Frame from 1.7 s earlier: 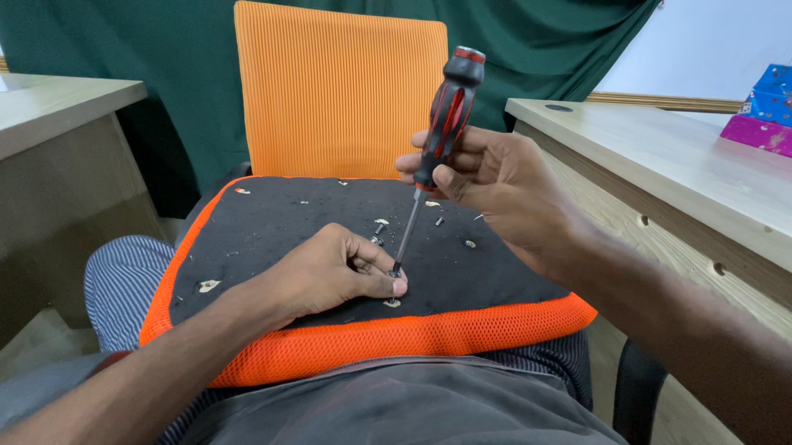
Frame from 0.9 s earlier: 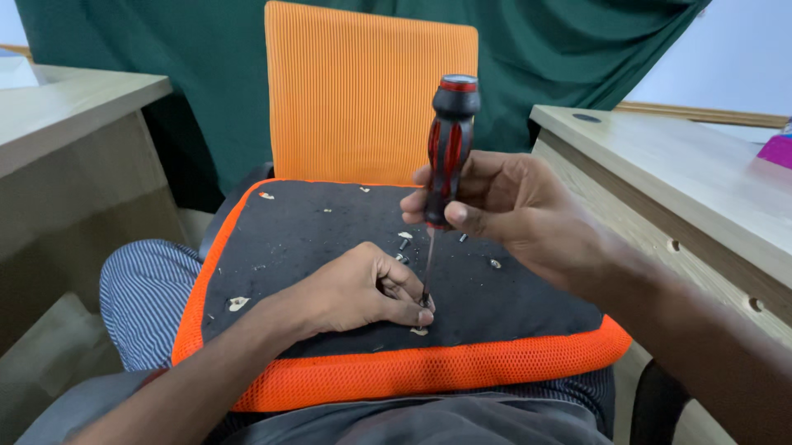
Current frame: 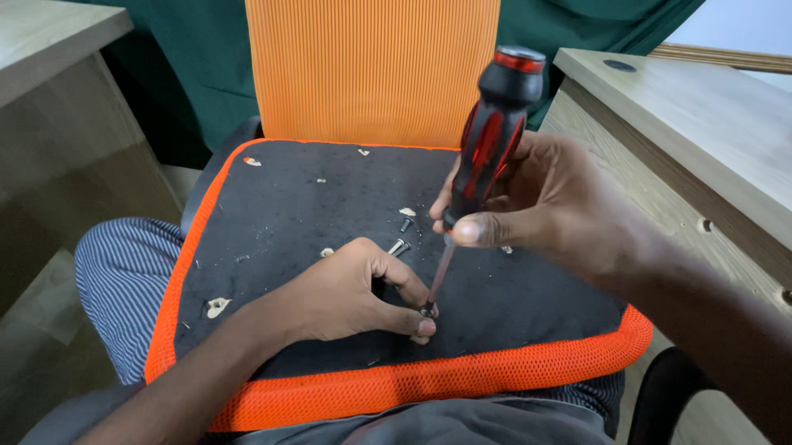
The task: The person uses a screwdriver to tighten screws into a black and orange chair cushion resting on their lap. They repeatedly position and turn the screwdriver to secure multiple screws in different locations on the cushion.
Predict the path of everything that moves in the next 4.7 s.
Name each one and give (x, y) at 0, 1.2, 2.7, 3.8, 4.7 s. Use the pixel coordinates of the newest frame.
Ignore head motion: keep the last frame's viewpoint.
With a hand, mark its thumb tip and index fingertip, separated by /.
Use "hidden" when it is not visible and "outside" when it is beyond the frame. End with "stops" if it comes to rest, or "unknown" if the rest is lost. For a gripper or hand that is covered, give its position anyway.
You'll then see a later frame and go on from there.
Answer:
red and black screwdriver: (475, 179) (472, 174) (461, 180) (455, 181) (468, 191)
small dark screw: (427, 314) (418, 308) (409, 311) (413, 313) (409, 319)
left hand: (429, 331)/(430, 324) (422, 325)/(423, 320) (414, 330)/(412, 328) (417, 331)/(414, 329) (416, 344)/(414, 337)
right hand: (465, 236)/(455, 192) (456, 226)/(438, 182) (454, 207)/(447, 173) (451, 218)/(440, 174) (461, 211)/(452, 182)

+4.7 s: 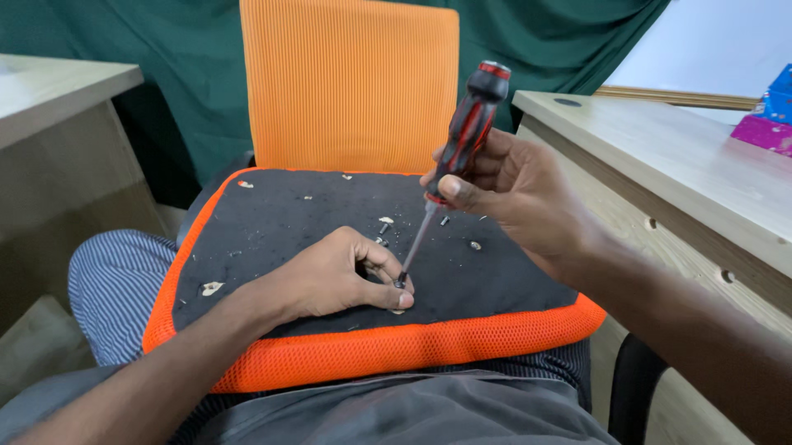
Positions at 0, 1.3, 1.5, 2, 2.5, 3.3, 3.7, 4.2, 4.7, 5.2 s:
small dark screw: (401, 284) (401, 290) (403, 287) (404, 289) (401, 284) (391, 263) stops
left hand: (407, 305)/(405, 301) (406, 308)/(408, 300) (411, 306)/(409, 300) (414, 308)/(409, 304) (410, 303)/(401, 295) (403, 277)/(370, 279) (392, 276)/(401, 272) (392, 283)/(397, 271) (388, 285)/(392, 272) (389, 284)/(391, 273)
right hand: (448, 182)/(440, 158) (425, 204)/(428, 169) (439, 189)/(421, 158) (443, 192)/(423, 157) (436, 187)/(434, 159) (429, 181)/(429, 158) (429, 188)/(429, 163) (426, 181)/(412, 149) (433, 195)/(427, 165) (440, 177)/(432, 157)

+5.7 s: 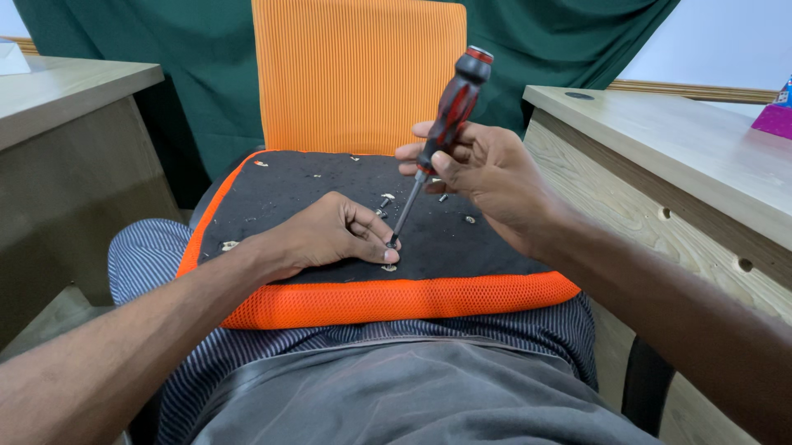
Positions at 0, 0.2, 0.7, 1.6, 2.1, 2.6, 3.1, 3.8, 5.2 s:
right hand: (432, 153)/(421, 132) (424, 159)/(431, 145) (424, 157)/(427, 144) (427, 159)/(433, 139) (427, 148)/(423, 131) (418, 147)/(406, 124) (424, 148)/(411, 123) (419, 160)/(425, 137) (430, 152)/(415, 125)

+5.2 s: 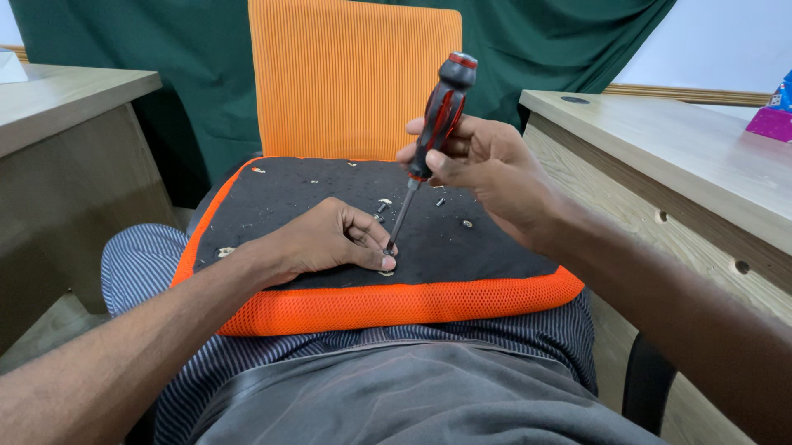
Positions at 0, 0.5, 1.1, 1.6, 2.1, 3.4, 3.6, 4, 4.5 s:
right hand: (426, 157)/(411, 130) (422, 158)/(414, 135) (423, 162)/(424, 146) (427, 168)/(432, 146) (430, 153)/(433, 134) (431, 155)/(429, 138) (433, 147)/(430, 132) (432, 151)/(428, 131) (431, 146)/(420, 130)

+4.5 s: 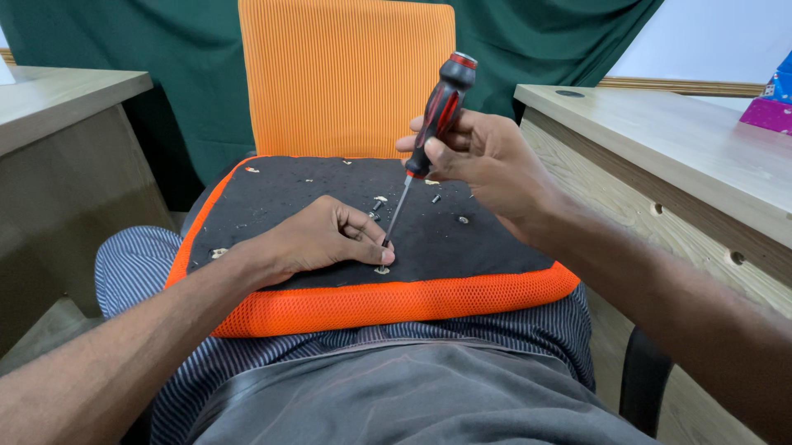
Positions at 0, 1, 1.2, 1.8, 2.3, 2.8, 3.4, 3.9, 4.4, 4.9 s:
red and black screwdriver: (427, 142) (425, 142) (431, 145) (418, 138) (430, 144) (431, 146) (410, 141) (425, 144) stops
right hand: (424, 141)/(413, 125) (417, 152)/(414, 138) (422, 138)/(415, 124) (421, 148)/(412, 141) (423, 164)/(414, 138) (420, 173)/(424, 147) (413, 168)/(406, 136) (414, 147)/(402, 126) (415, 157)/(402, 134) (420, 149)/(403, 140)

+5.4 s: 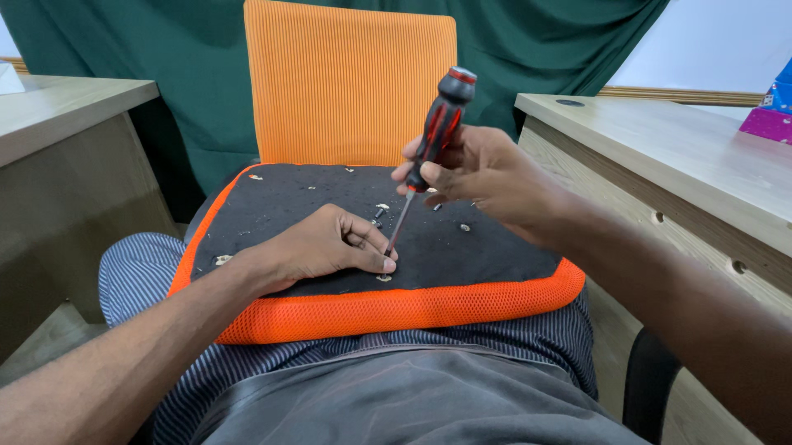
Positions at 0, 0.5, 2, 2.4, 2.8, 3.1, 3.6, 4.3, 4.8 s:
right hand: (420, 170)/(409, 156) (428, 163)/(418, 157) (433, 179)/(430, 159) (432, 172)/(421, 147) (431, 176)/(419, 144) (434, 171)/(436, 153) (434, 164)/(424, 140) (430, 173)/(441, 156) (428, 170)/(440, 160)

